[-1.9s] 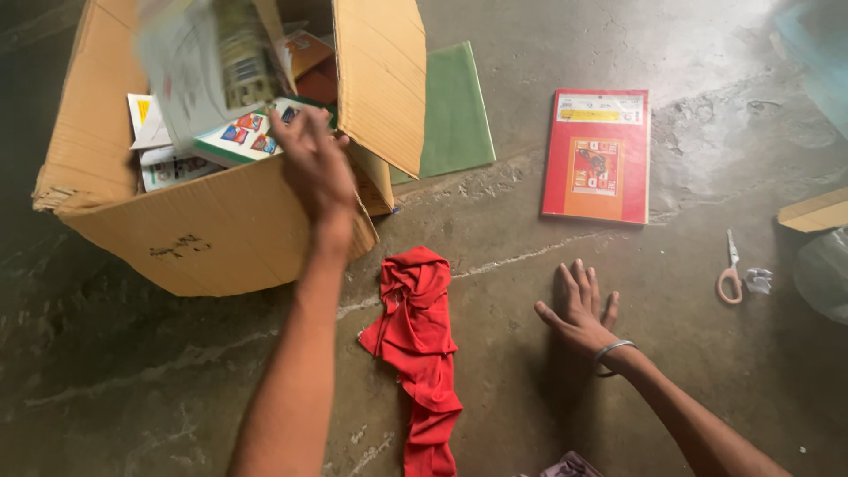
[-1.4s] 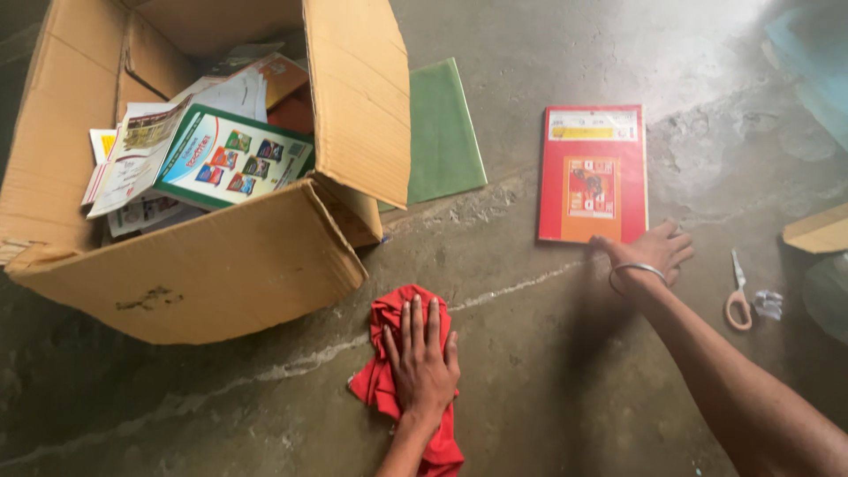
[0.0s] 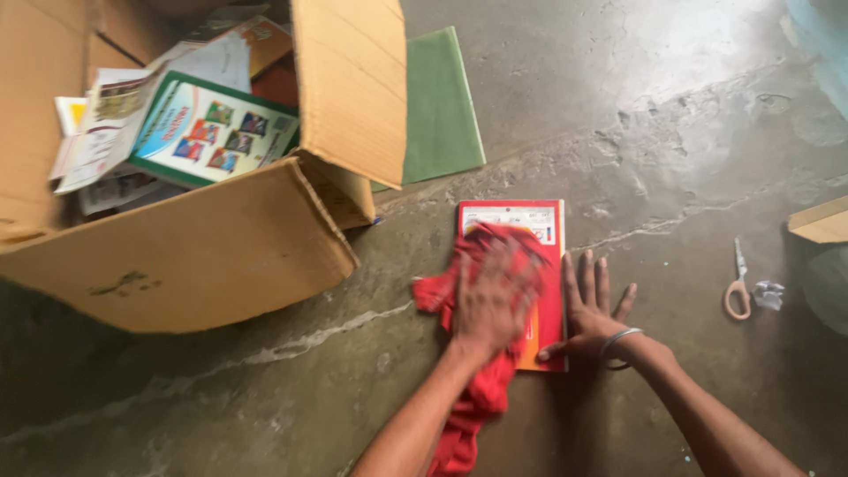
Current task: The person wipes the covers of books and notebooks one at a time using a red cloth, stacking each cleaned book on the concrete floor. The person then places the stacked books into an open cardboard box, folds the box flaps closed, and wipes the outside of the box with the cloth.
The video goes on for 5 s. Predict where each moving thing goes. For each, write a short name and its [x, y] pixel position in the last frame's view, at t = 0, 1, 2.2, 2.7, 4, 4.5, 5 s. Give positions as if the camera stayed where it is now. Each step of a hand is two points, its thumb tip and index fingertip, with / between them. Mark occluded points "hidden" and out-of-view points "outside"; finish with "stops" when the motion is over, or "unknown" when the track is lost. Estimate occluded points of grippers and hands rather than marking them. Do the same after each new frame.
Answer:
red cloth: [480, 318] [465, 263] [475, 339] [510, 284] [447, 380] [432, 361] [491, 313]
red notebook: [514, 284] [521, 287] [517, 286] [514, 289] [513, 276] [519, 298] [527, 310]
left hand: [535, 292]/[537, 254] [518, 240]/[507, 202] [533, 350]/[543, 308] [566, 278]/[569, 231] [448, 310]/[443, 280] [368, 302]/[355, 288] [553, 286]/[546, 243]
right hand: [540, 360]/[571, 258] [537, 365]/[566, 262] [546, 369]/[574, 262] [545, 369]/[576, 270] [520, 280]/[512, 262] [484, 360]/[472, 305] [572, 375]/[621, 268]

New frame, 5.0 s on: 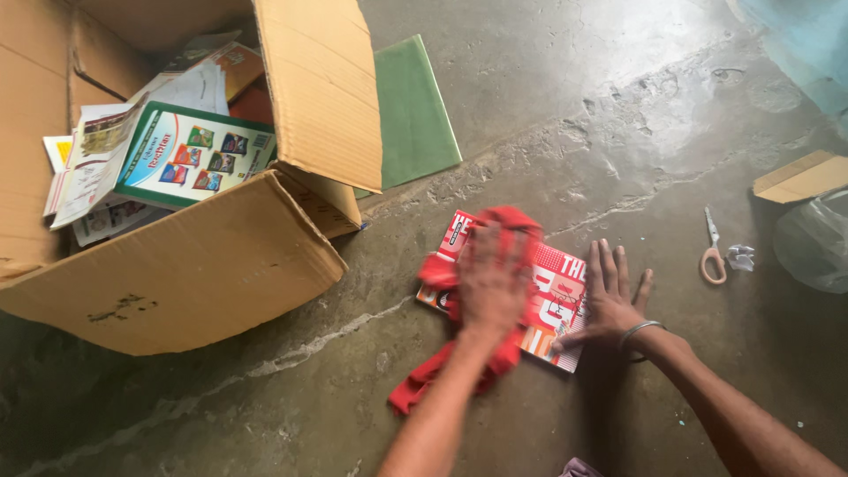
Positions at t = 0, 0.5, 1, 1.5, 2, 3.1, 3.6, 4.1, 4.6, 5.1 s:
red cloth: [477, 298] [456, 313] [490, 356] [415, 351] [409, 351] [403, 309] [416, 360] [476, 327] [476, 272] [455, 271]
red notebook: [510, 291] [511, 290] [502, 279] [509, 287] [491, 165] [182, 144] stops
green plastic folder: [413, 113] [413, 113] [413, 113] [413, 113] [413, 113] [407, 109] [494, 204] [505, 248] [515, 269] [522, 271]
left hand: [531, 265]/[521, 225] [483, 266]/[477, 228] [544, 340]/[556, 300] [429, 303]/[413, 272] [428, 301]/[411, 273] [425, 298]/[409, 269] [406, 308]/[395, 289] [531, 332]/[538, 293] [539, 252]/[530, 208] [497, 231]/[488, 190]
right hand: [558, 350]/[597, 245] [570, 364]/[593, 244] [567, 361]/[585, 244] [552, 309]/[582, 268] [528, 149]/[529, 132] [433, 205]/[434, 167] [515, 322]/[511, 278] [544, 347]/[560, 258] [537, 356]/[560, 259] [535, 359]/[556, 256]

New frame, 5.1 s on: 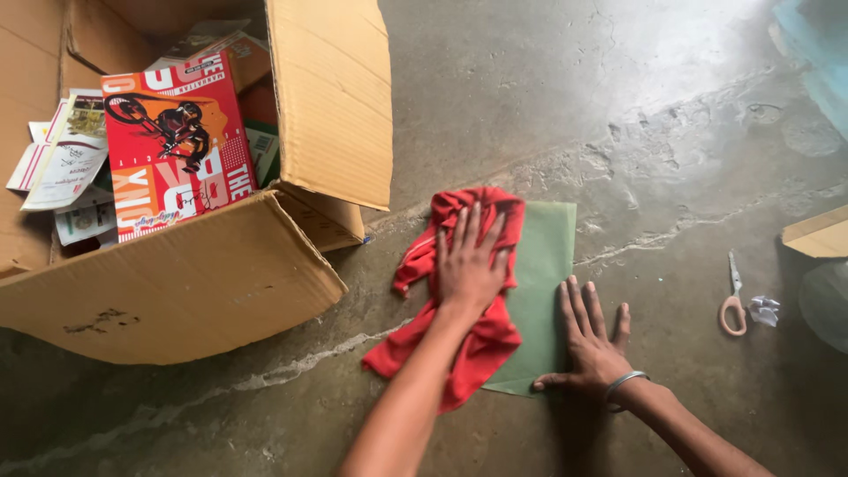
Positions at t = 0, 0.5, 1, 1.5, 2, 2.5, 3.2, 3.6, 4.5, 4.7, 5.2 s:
red cloth: [457, 291] [458, 336] [470, 348] [425, 353] [502, 326] [399, 341] [397, 357] [397, 336] [384, 345] [397, 334] [261, 344]
green plastic folder: [527, 297] [499, 289] [486, 291] [508, 316] [517, 290] [507, 302] [47, 153] outside [95, 137] [102, 122] [83, 85]
left hand: [505, 254]/[498, 210] [513, 334]/[523, 296] [453, 295]/[439, 277] [342, 313]/[343, 301] [541, 326]/[557, 293] [387, 293]/[379, 266] [382, 326]/[389, 300] [396, 352]/[403, 320] [399, 330]/[403, 300] [395, 343]/[409, 310] [131, 390]/[172, 349]
right hand: [533, 391]/[564, 284] [532, 383]/[567, 286] [527, 340]/[523, 298] [524, 386]/[498, 324] [535, 397]/[523, 360] [528, 386]/[499, 332] [407, 77]/[355, 8] [74, 52]/outside [207, 192]/[212, 147] [249, 197]/[226, 167] [217, 158]/[188, 93]

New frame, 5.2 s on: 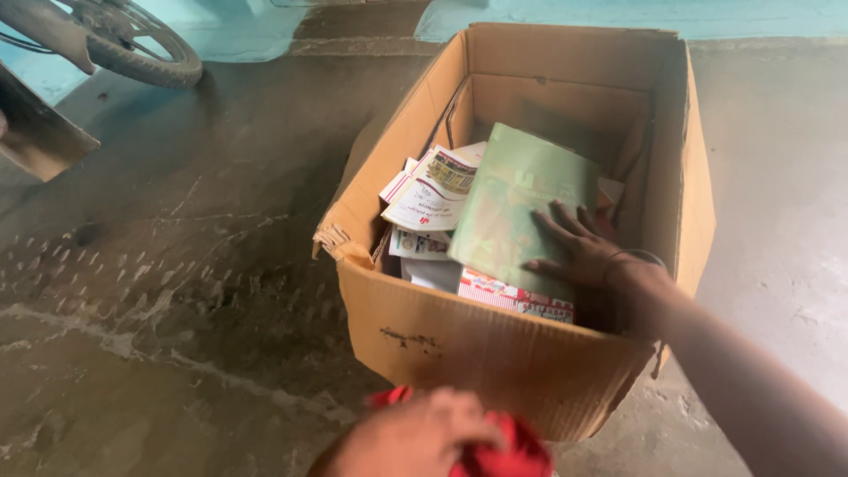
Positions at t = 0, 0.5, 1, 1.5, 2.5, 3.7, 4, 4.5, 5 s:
red cloth: [497, 448] [431, 346] stops
green plastic folder: [525, 209] [524, 185] [508, 183] [514, 185] stops
cardboard box: [523, 228] [523, 228] [523, 228] [527, 248] [524, 236] [514, 235] [515, 234] [505, 237] [501, 243]
left hand: [455, 454]/[494, 442] [512, 240]/[508, 213] [462, 183]/[456, 153] [324, 223]/[337, 226] [390, 284]/[408, 219] [414, 205]/[403, 185] [391, 207]/[368, 190] [338, 260]/[332, 273] [304, 256]/[327, 242]
right hand: [531, 272]/[535, 212] [511, 250]/[526, 195] [535, 222]/[546, 190] [541, 240]/[537, 229] [729, 188]/[735, 184] [521, 255]/[516, 220] [518, 266]/[512, 232] [527, 238]/[526, 208] [616, 178]/[580, 182]

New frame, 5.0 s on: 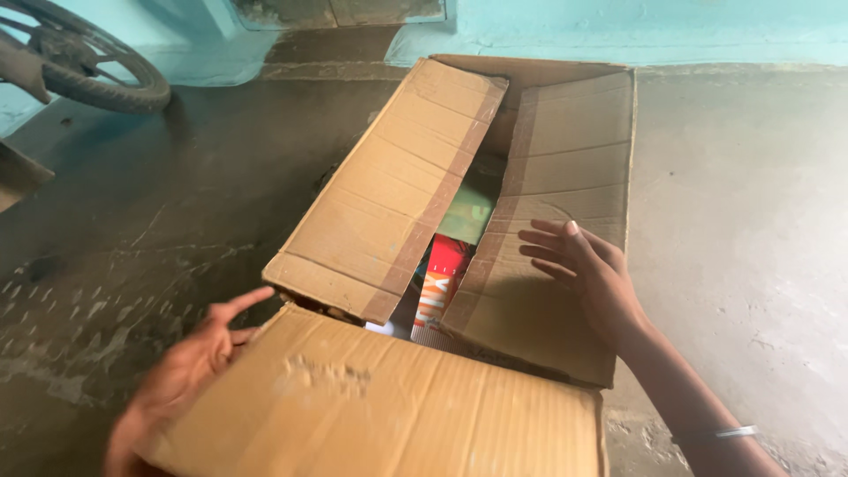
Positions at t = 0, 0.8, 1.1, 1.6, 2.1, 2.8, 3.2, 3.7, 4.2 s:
red cloth: [329, 454] [329, 454] [329, 454] [329, 454] [329, 454] [329, 454] [329, 454] [365, 466] [420, 315]
cardboard box: [457, 285] [468, 242] [472, 229] [480, 220] [481, 215] [490, 236] [480, 244] [487, 243] [487, 243]
left hand: [230, 312]/[265, 286] [445, 267]/[438, 235] [446, 266]/[439, 233] [455, 276]/[447, 236] [457, 263]/[449, 228] [453, 258]/[436, 230] [295, 327]/[282, 309] [335, 458]/[322, 437] [551, 290]/[551, 267]
right hand: [573, 224]/[538, 223] [640, 115]/[667, 107] [638, 76]/[629, 97] [650, 33]/[632, 63] [644, 85]/[622, 69] [537, 222]/[540, 175] [535, 260]/[539, 220] [540, 257]/[542, 227] [559, 260]/[548, 227]

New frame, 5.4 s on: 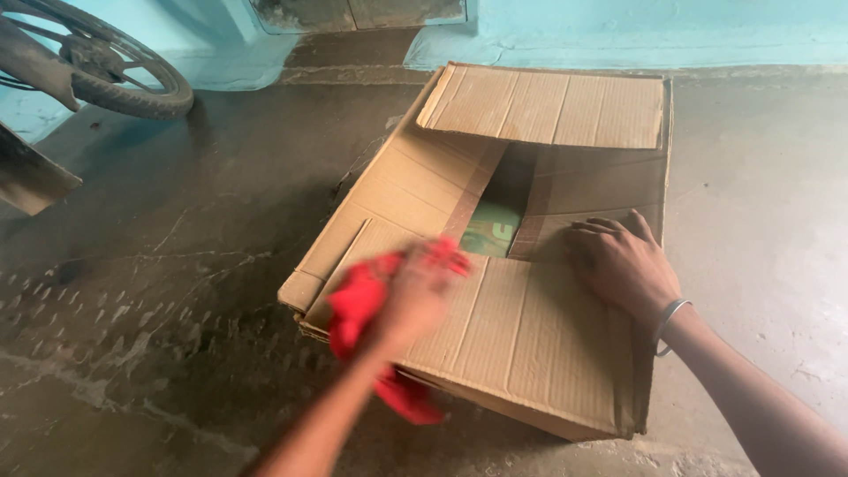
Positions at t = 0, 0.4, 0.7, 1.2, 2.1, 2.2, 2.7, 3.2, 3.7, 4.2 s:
red cloth: [378, 307] [405, 332] [367, 305] [359, 301] [385, 306] [422, 299] [525, 187] [493, 83] [462, 78] [549, 97]
left hand: [459, 277]/[469, 264] [540, 334]/[555, 300] [427, 261]/[434, 248] [442, 269]/[447, 245] [493, 305]/[489, 274] [531, 290]/[533, 262] [556, 183]/[553, 146] [513, 100]/[493, 77] [492, 104]/[479, 85] [564, 121]/[562, 91]
right hand: [577, 255]/[567, 237] [582, 258]/[570, 235] [582, 254]/[573, 236] [588, 251]/[575, 237] [605, 225]/[636, 176] [606, 216]/[643, 168] [594, 180]/[640, 128] [587, 187]/[623, 142] [581, 197]/[621, 141] [587, 210]/[619, 142]

